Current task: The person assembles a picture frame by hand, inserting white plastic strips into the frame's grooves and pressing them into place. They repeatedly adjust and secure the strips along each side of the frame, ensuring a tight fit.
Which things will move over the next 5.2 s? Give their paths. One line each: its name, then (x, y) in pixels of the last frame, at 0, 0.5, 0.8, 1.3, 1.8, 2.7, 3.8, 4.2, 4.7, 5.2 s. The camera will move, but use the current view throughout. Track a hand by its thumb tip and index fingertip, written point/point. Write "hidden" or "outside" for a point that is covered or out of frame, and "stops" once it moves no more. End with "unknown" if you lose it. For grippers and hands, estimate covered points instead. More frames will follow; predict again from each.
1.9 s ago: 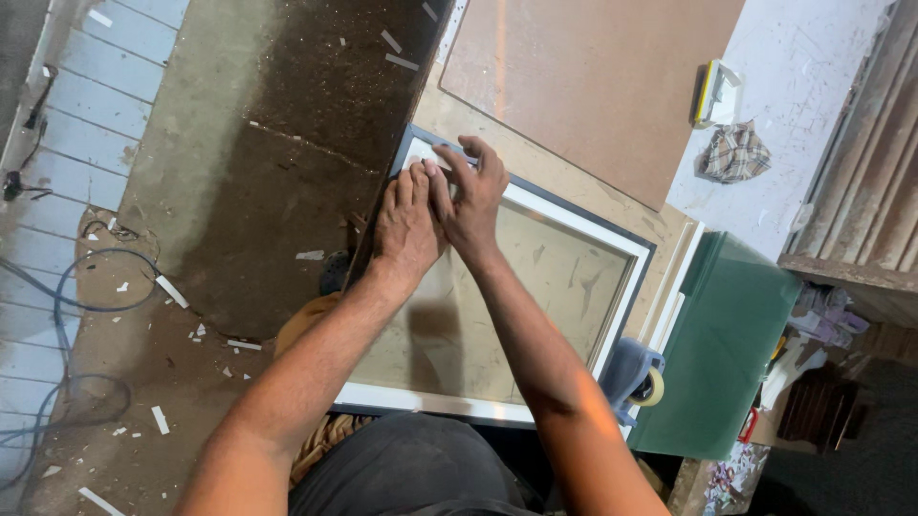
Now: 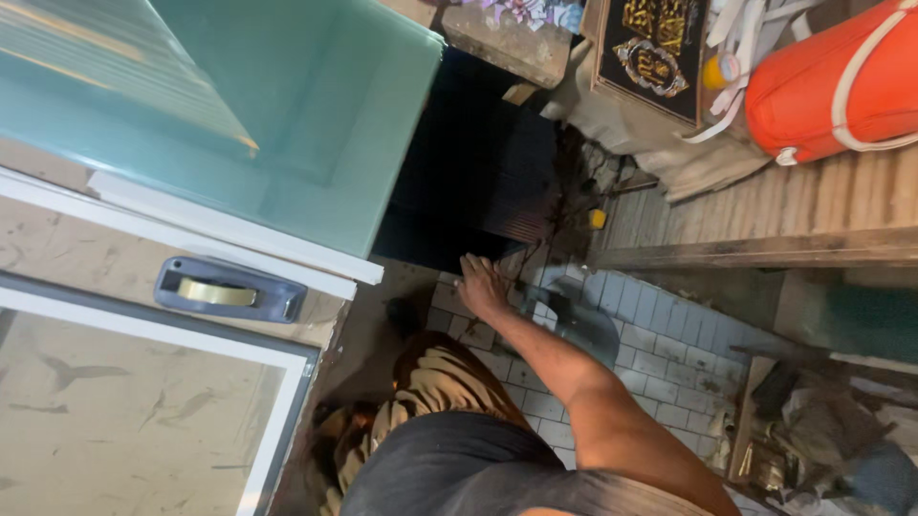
black rectangular picture frame: hidden hidden (464, 258) (351, 326) (327, 365) outside (24, 472) (25, 466) outside outside
green-tinted glass sheet: (244, 107) (244, 107) (244, 107) (244, 107) (244, 107) (244, 107) (244, 107) (244, 107) (189, 78) (206, 82)
right hand: (457, 284)/(464, 258) (451, 251)/(451, 228) (438, 248)/(439, 242) (368, 323)/(358, 314) (325, 400)/(323, 388) outside (190, 413)/(148, 390) (204, 412)/(177, 385) (321, 214)/(332, 219) (348, 208)/(348, 217)

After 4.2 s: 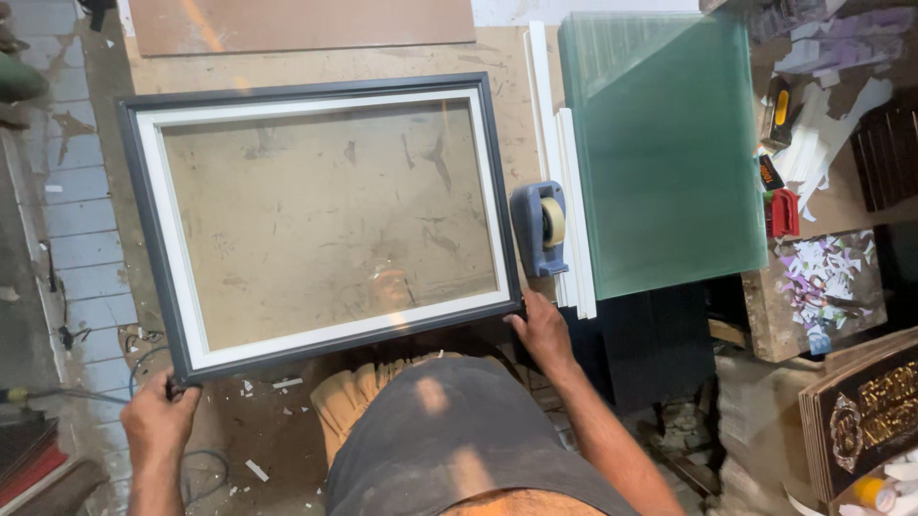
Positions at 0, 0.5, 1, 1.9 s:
black rectangular picture frame: (324, 224) (289, 224) stops
green-tinted glass sheet: (664, 149) (661, 164) (661, 172) (636, 178)
left hand: (198, 387)/(177, 374) (339, 419)/(308, 410) (375, 413)/(347, 400) (609, 329)/(580, 304)
right hand: (511, 317)/(523, 290) (651, 289)/(641, 295) (657, 300)/(644, 303) (677, 310)/(691, 306)

